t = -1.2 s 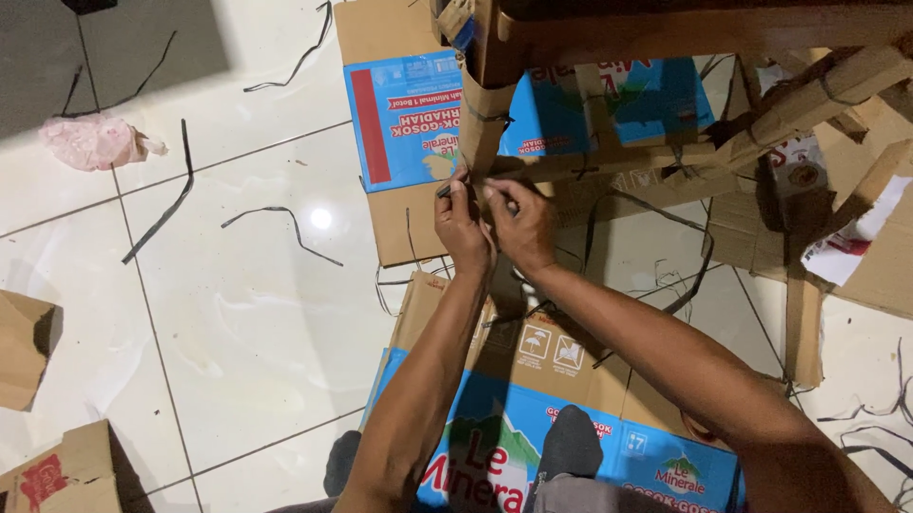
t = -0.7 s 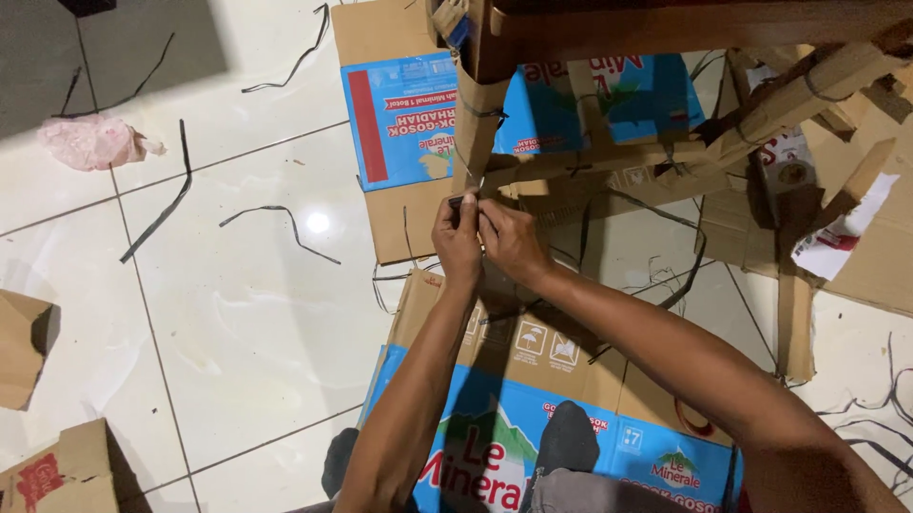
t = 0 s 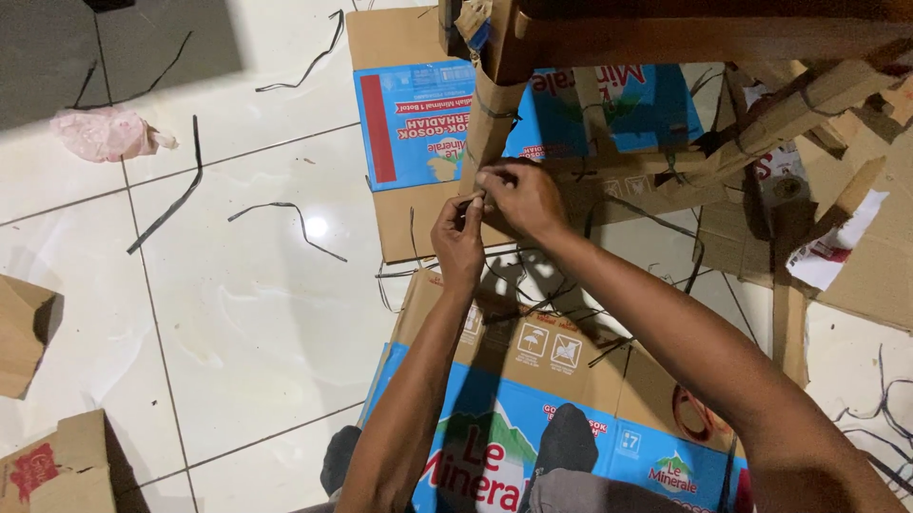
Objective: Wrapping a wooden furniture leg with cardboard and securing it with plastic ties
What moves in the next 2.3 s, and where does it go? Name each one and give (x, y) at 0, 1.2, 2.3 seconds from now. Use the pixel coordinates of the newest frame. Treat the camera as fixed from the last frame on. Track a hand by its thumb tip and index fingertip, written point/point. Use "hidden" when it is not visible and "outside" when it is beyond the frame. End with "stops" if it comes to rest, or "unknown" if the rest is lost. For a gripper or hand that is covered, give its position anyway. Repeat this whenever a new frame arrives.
right hand: (477, 180)/(490, 187) (492, 194)/(494, 202) (475, 168)/(484, 182)

